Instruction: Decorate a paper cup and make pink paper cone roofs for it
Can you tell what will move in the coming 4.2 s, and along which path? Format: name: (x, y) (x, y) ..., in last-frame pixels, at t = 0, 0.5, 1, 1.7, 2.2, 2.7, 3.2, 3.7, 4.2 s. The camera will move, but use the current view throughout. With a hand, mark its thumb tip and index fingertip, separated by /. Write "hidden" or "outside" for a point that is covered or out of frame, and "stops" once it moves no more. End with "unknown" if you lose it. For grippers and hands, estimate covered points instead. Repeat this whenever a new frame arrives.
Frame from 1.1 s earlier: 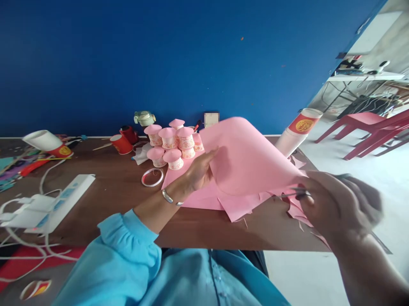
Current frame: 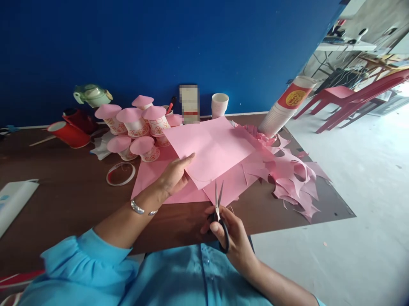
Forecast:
black-handled scissors: (218, 213) (218, 215) (221, 203) (223, 202) (222, 202) (221, 202) (221, 202) (222, 201) (220, 196)
pink paper sheet with traced circle: (208, 149) (206, 149) (211, 156) (210, 157) (209, 157) (208, 157) (208, 157) (209, 156) (204, 155)
left hand: (197, 153)/(202, 153) (196, 152)/(199, 151) (209, 170)/(211, 161) (206, 171)/(207, 163) (204, 173)/(207, 171) (206, 177)/(206, 175) (206, 177)/(204, 177) (205, 176)/(201, 174) (201, 174)/(197, 172)
right hand: (210, 223)/(205, 217) (213, 217)/(206, 217) (215, 202)/(209, 211) (217, 200)/(212, 210) (215, 201)/(212, 213) (214, 202)/(213, 213) (214, 202)/(213, 215) (215, 200)/(215, 214) (211, 196)/(217, 208)

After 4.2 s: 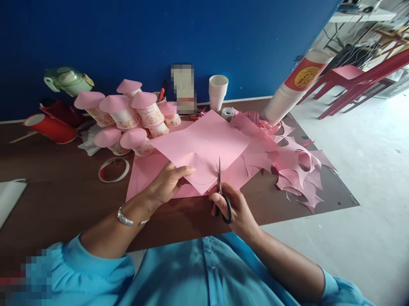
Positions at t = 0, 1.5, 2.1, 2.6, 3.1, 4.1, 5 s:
pink paper sheet with traced circle: (201, 147) (202, 150) (199, 151) (199, 151) (200, 151) (205, 154) (212, 154)
left hand: (199, 168)/(194, 166) (197, 170)/(202, 159) (191, 172)/(196, 162) (190, 172)/(195, 162) (188, 172)/(193, 157) (184, 172)/(187, 164) (183, 163)/(182, 157)
right hand: (211, 192)/(217, 202) (206, 195)/(216, 204) (202, 198)/(211, 205) (200, 200)/(210, 207) (201, 200)/(211, 207) (203, 201)/(215, 209) (200, 209)/(207, 205)

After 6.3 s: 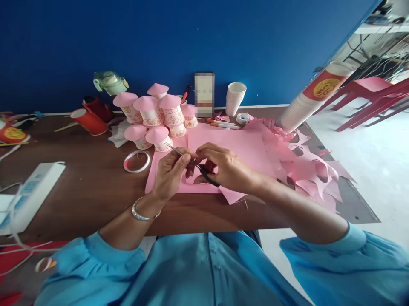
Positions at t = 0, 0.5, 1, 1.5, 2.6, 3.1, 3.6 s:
black-handled scissors: (195, 164) (191, 165) (217, 149) (223, 137) (232, 132) (231, 137) (228, 165)
pink paper sheet with traced circle: (228, 153) (228, 153) (228, 153) (228, 153) (231, 155) (225, 141) (228, 138)
left hand: (190, 154)/(195, 158) (191, 153)/(193, 162) (197, 158)/(189, 150) (197, 154)/(185, 137) (203, 148)/(200, 151) (204, 142)/(200, 145) (203, 147)/(201, 146)
right hand: (195, 176)/(196, 165) (204, 181)/(194, 167) (216, 156)/(211, 143) (223, 147)/(221, 136) (232, 140)/(231, 130) (228, 137)/(227, 134) (230, 169)/(224, 171)

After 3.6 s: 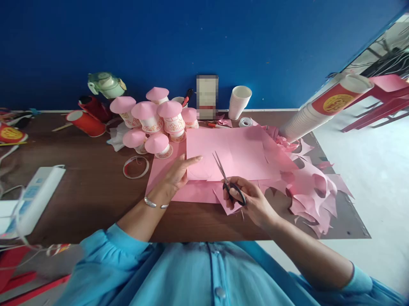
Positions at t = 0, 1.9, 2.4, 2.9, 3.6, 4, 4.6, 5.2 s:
black-handled scissors: (227, 182) (222, 186) (222, 186) (223, 187) (224, 187) (226, 189) (234, 187) (225, 181)
pink paper sheet with traced circle: (229, 154) (226, 159) (226, 160) (226, 160) stops
right hand: (229, 188)/(223, 185) (222, 187)/(223, 193) (222, 187)/(224, 197) (223, 188)/(225, 200) (224, 189)/(226, 202) (228, 190)/(228, 203) (235, 190)/(234, 197) (226, 183)/(224, 187)

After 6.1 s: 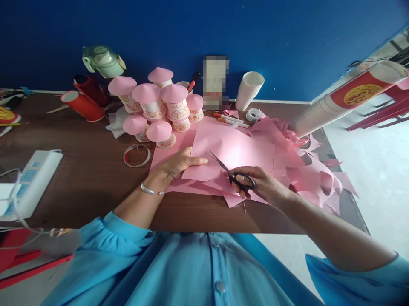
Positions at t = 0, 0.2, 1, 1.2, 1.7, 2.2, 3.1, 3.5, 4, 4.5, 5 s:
pink paper sheet with traced circle: (232, 156) (232, 155) (232, 157) (232, 158) (232, 162) (233, 167) (234, 175) (235, 177) stops
right hand: (233, 175)/(232, 185) (234, 176)/(234, 186) (237, 176)/(229, 183) (237, 175)/(227, 181) (239, 177)/(227, 180) (237, 178)/(229, 181) (239, 178)/(231, 176) (234, 177)/(226, 173) (233, 177)/(225, 174) stops

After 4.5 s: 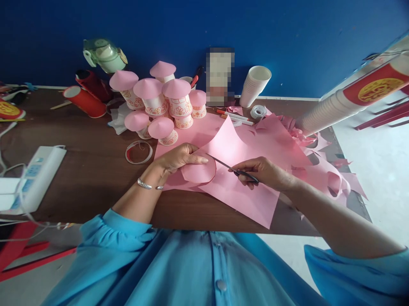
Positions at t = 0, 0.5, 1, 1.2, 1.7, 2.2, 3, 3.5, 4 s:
black-handled scissors: (235, 171) (234, 171) (236, 168) (237, 167) (234, 168) (233, 168) (232, 169) (235, 148) (229, 150)
left hand: (210, 162)/(204, 165) (210, 166)/(205, 169) (209, 162)/(208, 162) (208, 161)/(208, 159) (207, 163)/(208, 162) (208, 167)/(198, 168) (206, 170)/(200, 171) (204, 155)/(197, 157) unknown
right hand: (234, 176)/(226, 173) (233, 176)/(225, 173) (235, 173)/(227, 169) (236, 173)/(228, 168) (233, 173)/(225, 169) (233, 174)/(224, 170) (232, 176)/(223, 171) (233, 156)/(228, 151) (235, 157)/(228, 150)

